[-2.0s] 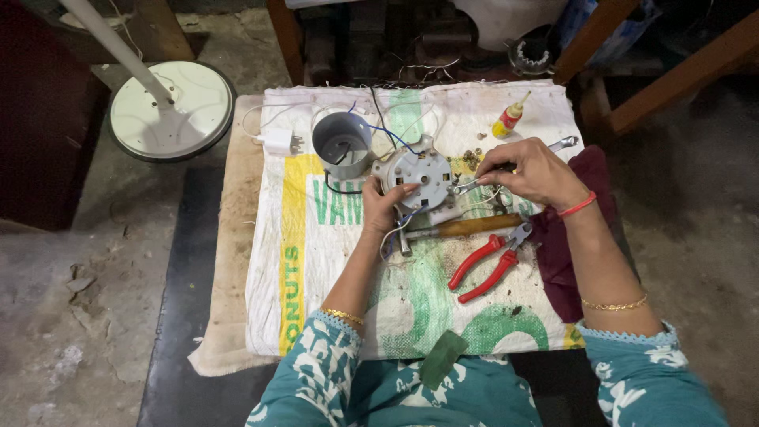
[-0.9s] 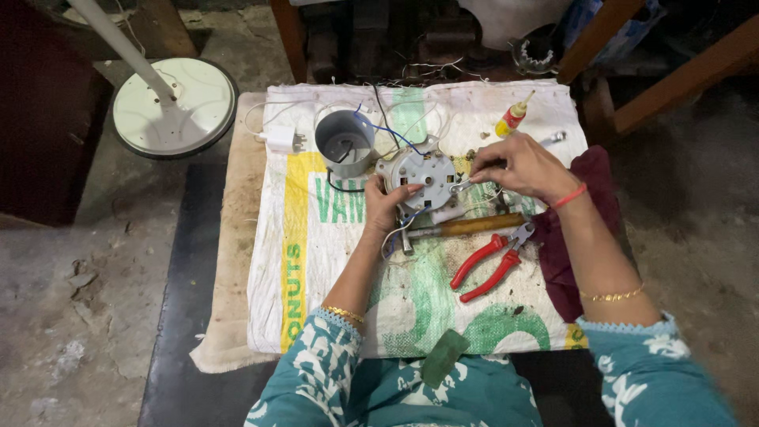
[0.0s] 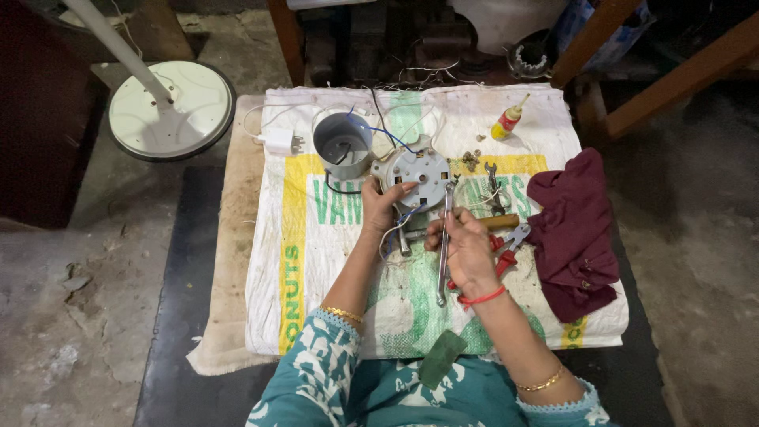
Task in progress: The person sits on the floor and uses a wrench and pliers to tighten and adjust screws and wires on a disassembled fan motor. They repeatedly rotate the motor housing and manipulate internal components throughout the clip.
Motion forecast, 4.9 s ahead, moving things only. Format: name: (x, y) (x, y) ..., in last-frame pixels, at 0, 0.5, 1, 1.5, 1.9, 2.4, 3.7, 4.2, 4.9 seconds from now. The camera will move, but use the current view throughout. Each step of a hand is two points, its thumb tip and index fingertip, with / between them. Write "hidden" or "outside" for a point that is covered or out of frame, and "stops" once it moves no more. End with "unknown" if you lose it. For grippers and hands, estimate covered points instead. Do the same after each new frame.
long silver ring wrench: (445, 244) (490, 208) (511, 169) (506, 157) (506, 188) (487, 210) (495, 143) (493, 122) (486, 177)
right hand: (447, 215)/(444, 218) (469, 190)/(469, 196) (470, 183)/(474, 182) (468, 178)/(473, 174) (469, 187)/(472, 188) (460, 203)/(457, 210) (451, 149)/(460, 151) (450, 147)/(454, 139) (449, 159)/(453, 165)

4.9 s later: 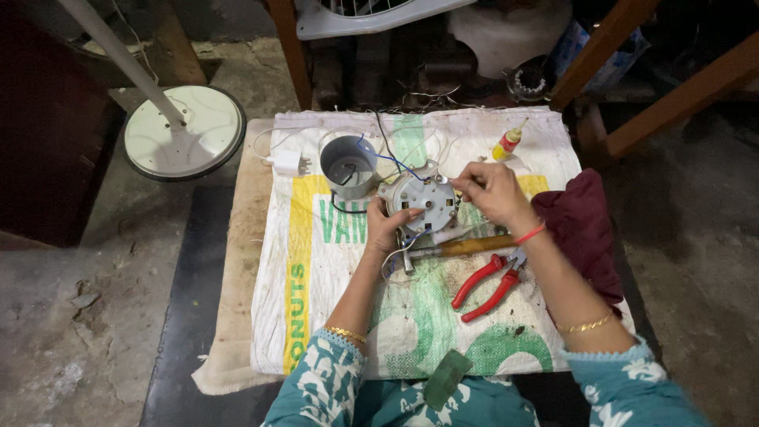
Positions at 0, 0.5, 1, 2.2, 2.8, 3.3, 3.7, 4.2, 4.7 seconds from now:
long silver ring wrench: (489, 199) (490, 197) (498, 165) (487, 201) (473, 252) (473, 253) (474, 247) (428, 283) (477, 247)
right hand: (453, 182)/(457, 187) (460, 188)/(461, 198) (457, 178)/(464, 176) (452, 186)/(456, 191) (435, 235)/(436, 234) (435, 237)/(438, 235) (436, 235)/(439, 235) (426, 245)/(424, 255) (434, 234)/(440, 236)

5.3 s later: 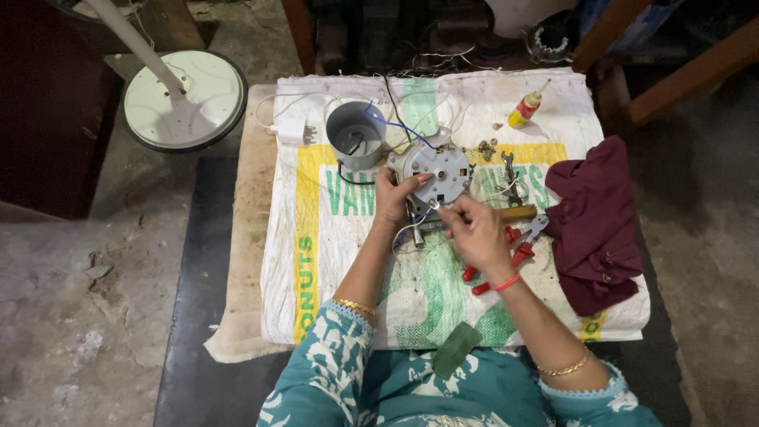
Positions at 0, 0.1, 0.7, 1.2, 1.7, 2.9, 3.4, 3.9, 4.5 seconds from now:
long silver ring wrench: (476, 242) (458, 242) (491, 220) (486, 165) (479, 198) (486, 167) (485, 156) (485, 146) (433, 235)
right hand: (441, 210)/(446, 222) (435, 215)/(435, 227) (456, 203)/(452, 201) (438, 166)/(442, 162) (434, 176)/(439, 175) (450, 172)/(445, 160) (451, 170)/(446, 158) (456, 163)/(444, 156) (420, 212)/(423, 194)

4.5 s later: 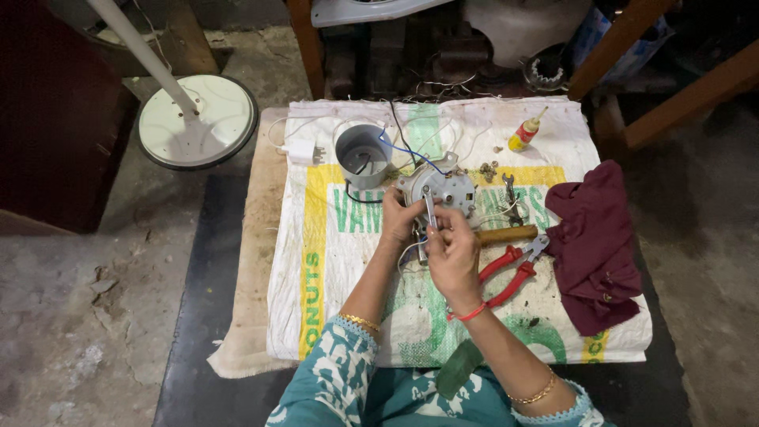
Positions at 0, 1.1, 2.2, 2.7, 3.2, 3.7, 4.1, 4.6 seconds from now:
long silver ring wrench: (440, 251) (493, 184) (428, 250) (506, 212) (526, 173) (523, 168) (508, 213) (534, 211)
right hand: (428, 228)/(431, 212) (460, 190)/(456, 182) (424, 225)/(430, 216) (480, 196)/(480, 196) (492, 174)/(495, 170) (492, 171)/(493, 169) (478, 193)/(481, 201) (508, 202)/(509, 200)

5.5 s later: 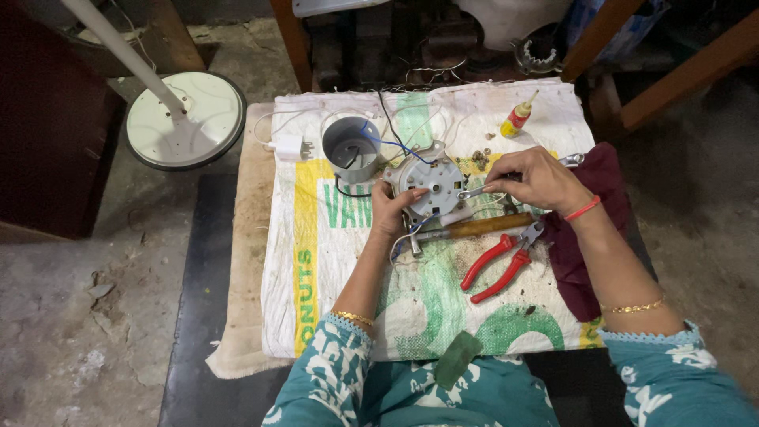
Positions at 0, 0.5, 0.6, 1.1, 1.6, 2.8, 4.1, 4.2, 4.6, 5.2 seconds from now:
long silver ring wrench: (522, 177) (511, 228) (494, 237) (465, 245) (492, 220) (465, 248) (480, 164) (478, 159) (477, 155) (424, 244)
right hand: (491, 189)/(491, 184) (483, 213)/(482, 220) (472, 220)/(469, 231) (468, 221)/(456, 227) (460, 216)/(460, 211) (443, 233)/(443, 242) (442, 181)/(443, 170) (443, 176)/(444, 167) (440, 175)/(459, 159) (417, 227)/(424, 227)

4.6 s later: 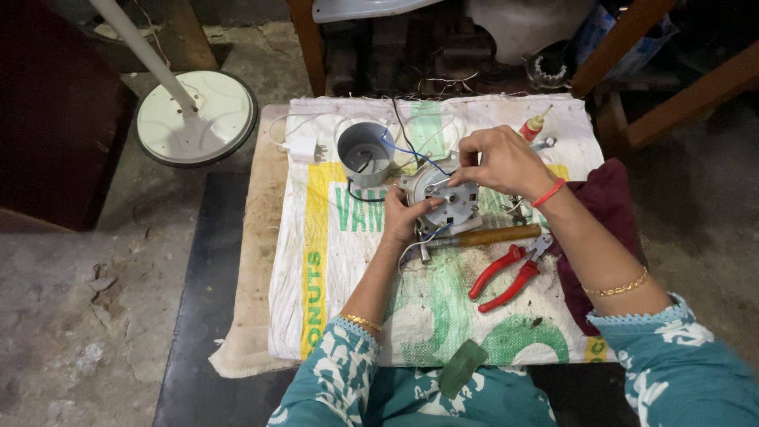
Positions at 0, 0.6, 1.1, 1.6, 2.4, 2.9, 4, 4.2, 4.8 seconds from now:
long silver ring wrench: (491, 165) (434, 250) (431, 261) (494, 200) (429, 250) (494, 209) (427, 250) (426, 250) (492, 212)
right hand: (453, 183)/(472, 168) (428, 233)/(434, 233) (425, 239)/(425, 241) (468, 197)/(474, 193) (426, 233)/(430, 242) (477, 202)/(477, 199) (425, 228)/(421, 242) (423, 232)/(420, 240) (472, 203)/(470, 201)

